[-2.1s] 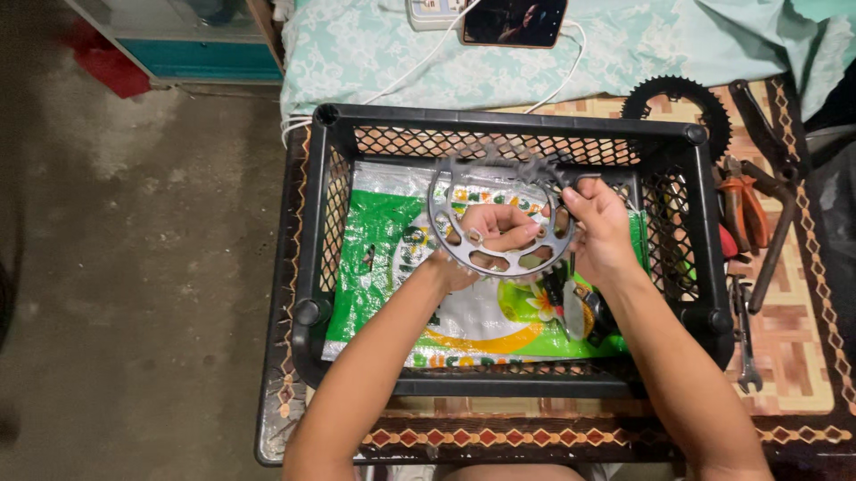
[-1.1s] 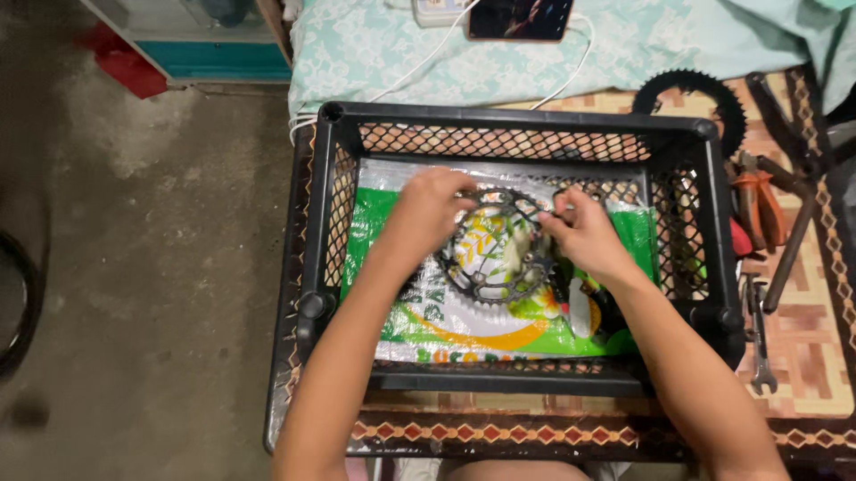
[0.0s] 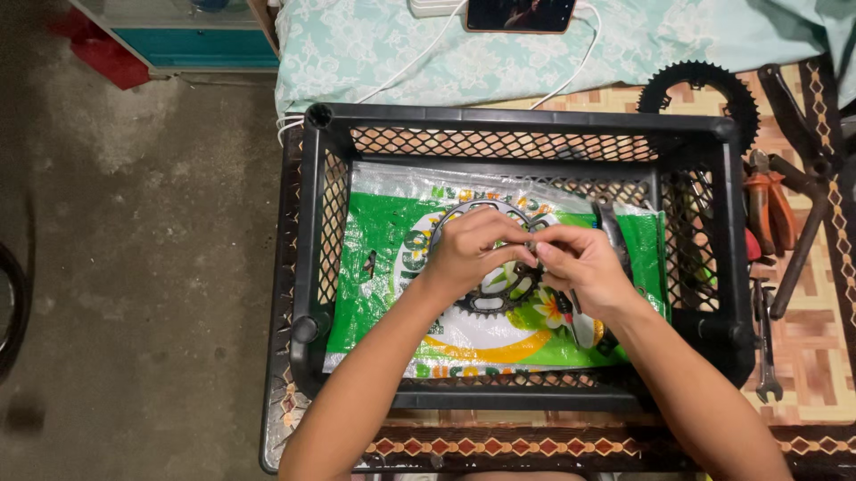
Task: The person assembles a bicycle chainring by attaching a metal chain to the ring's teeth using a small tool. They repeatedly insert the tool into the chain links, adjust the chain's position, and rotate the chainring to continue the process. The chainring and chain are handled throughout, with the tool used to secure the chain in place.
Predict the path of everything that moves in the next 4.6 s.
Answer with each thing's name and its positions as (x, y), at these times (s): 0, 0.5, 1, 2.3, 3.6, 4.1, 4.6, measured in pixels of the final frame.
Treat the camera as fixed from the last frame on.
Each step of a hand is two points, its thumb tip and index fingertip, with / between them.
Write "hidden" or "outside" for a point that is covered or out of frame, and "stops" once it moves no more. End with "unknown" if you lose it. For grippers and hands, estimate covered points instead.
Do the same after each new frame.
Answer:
small chainring bolt: (532, 246) (533, 233) (524, 230) (525, 229) (524, 230) (537, 223) (532, 223)
left hand: (531, 256)/(526, 239) (519, 250)/(516, 220) (516, 241)/(519, 226) (524, 237)/(508, 225) (523, 236)/(504, 233) (522, 236)/(532, 221) (512, 235)/(527, 226)
right hand: (544, 247)/(533, 245) (544, 232)/(537, 229) (535, 231)/(528, 231) (537, 232)/(530, 231) (533, 233)/(525, 238) (540, 222)/(530, 223) (536, 223)/(529, 223)

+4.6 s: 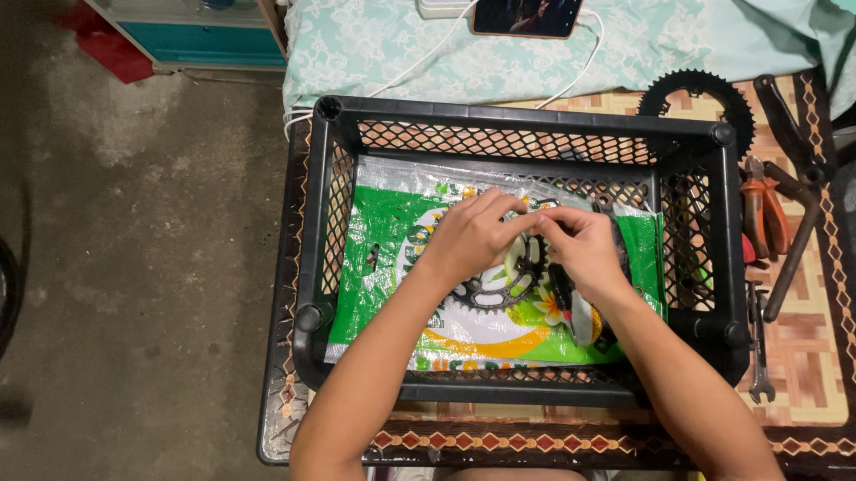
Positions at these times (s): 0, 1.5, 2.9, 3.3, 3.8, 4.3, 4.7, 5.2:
small chainring bolt: (535, 219) (488, 219) (487, 217) (495, 217) stops
left hand: (516, 229)/(530, 221) (486, 226)/(484, 225) (484, 221)/(478, 221) (489, 217)/(488, 219) (491, 217)/(501, 220) (485, 211)/(498, 224) (487, 208)/(494, 219) (482, 210)/(488, 212)
right hand: (538, 220)/(531, 221) (550, 216)/(553, 214) (513, 226)/(529, 216) (518, 225)/(531, 201) (516, 224)/(531, 198) stops

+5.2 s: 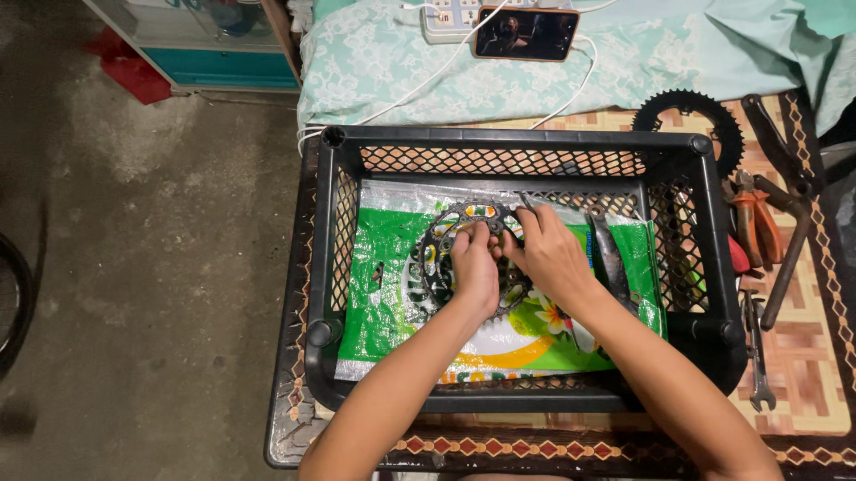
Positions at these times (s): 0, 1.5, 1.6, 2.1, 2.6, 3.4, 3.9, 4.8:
dark hex key: (526, 202) (531, 200) (533, 200) (529, 201) (532, 203) (566, 229) (553, 228) (554, 224)
right hand: (508, 237)/(521, 210) (513, 235)/(525, 207) (514, 234)/(526, 205) (511, 237)/(524, 209) (512, 235)/(526, 210) (553, 230)/(554, 214) (543, 233)/(546, 220) (545, 230)/(545, 217)

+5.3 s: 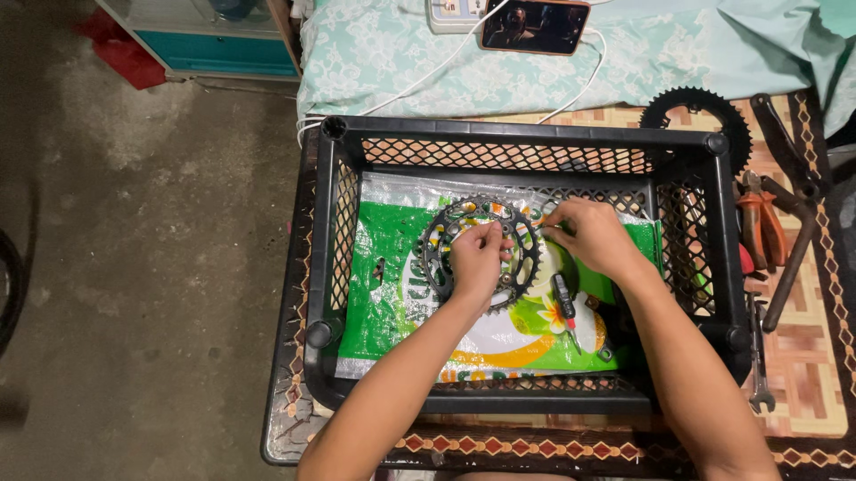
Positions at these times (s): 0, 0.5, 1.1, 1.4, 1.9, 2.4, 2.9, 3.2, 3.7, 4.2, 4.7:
dark hex key: (559, 228) (545, 225) (528, 220) (524, 219) (519, 216) (521, 218) (527, 228) (524, 225) (559, 196) (537, 218) (528, 234)
right hand: (547, 231)/(551, 223) (551, 223)/(552, 214) (519, 235)/(511, 231) (517, 235)/(511, 220) (519, 232)/(510, 225) (514, 240)/(506, 229) (513, 239)/(513, 226) (528, 230)/(522, 215) (559, 204)/(560, 187) (529, 218)/(530, 209) (523, 230)/(531, 222)

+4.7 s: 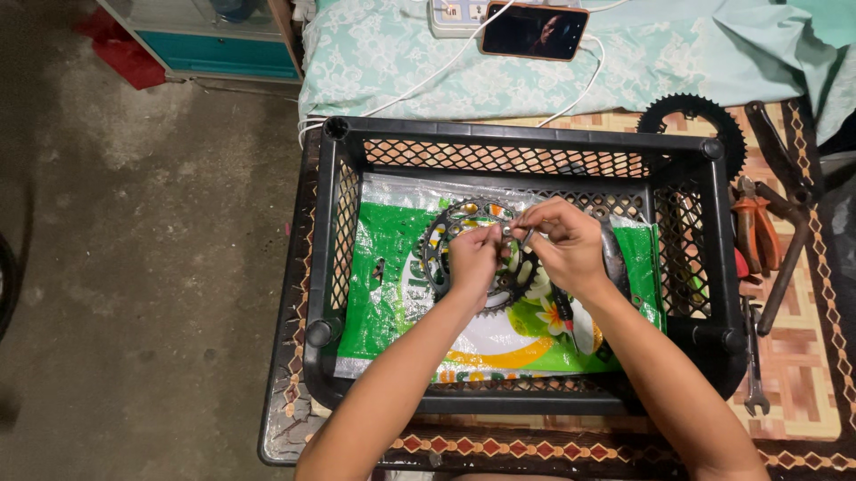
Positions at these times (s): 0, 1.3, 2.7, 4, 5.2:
dark hex key: (527, 235) (531, 239) (537, 235) (519, 221) (532, 216)
right hand: (523, 232)/(530, 224) (522, 239)/(513, 226) (510, 244)/(511, 232) (510, 236)/(513, 231) (538, 235)/(520, 228)

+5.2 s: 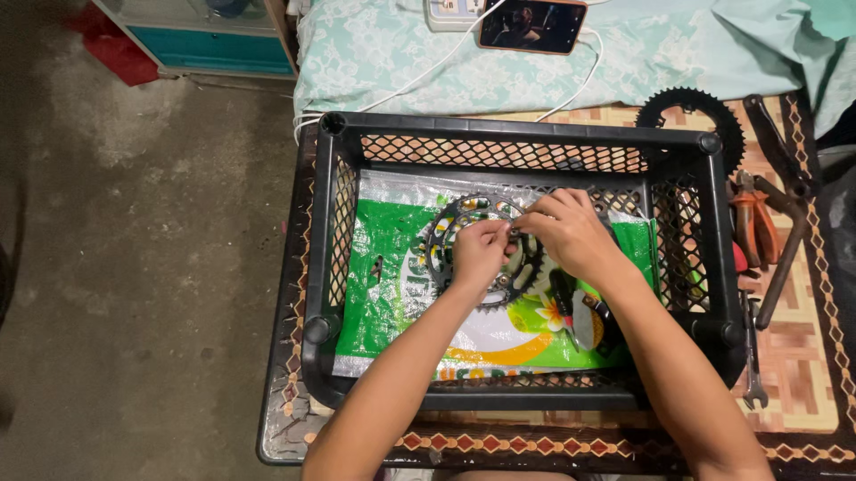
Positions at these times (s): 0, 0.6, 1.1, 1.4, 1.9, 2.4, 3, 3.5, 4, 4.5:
silver-grey bicycle chainring: (484, 250) (483, 250) (480, 247) (478, 245) (476, 244) (474, 241) (478, 242) (487, 243) (500, 225) (516, 226)
dark hex key: (532, 212) (561, 198) (525, 217) (520, 216) (516, 234) (511, 252) (521, 234) (579, 192) (578, 222) (612, 210)
left hand: (509, 227)/(513, 227) (505, 224)/(510, 227) (507, 225)/(511, 228) (506, 223)/(510, 225) (501, 221)/(506, 224) (500, 220)/(504, 224) (508, 221)/(510, 223) (519, 227)/(513, 221) (515, 215)/(515, 210) (523, 218)/(523, 207)
right hand: (539, 232)/(520, 224) (542, 239)/(517, 232) (531, 240)/(519, 233) (508, 238)/(517, 238) (508, 238)/(512, 231) (507, 264)/(518, 259) (511, 244)/(530, 248) (586, 197)/(582, 214) (544, 239)/(546, 228) (577, 212)/(578, 213)

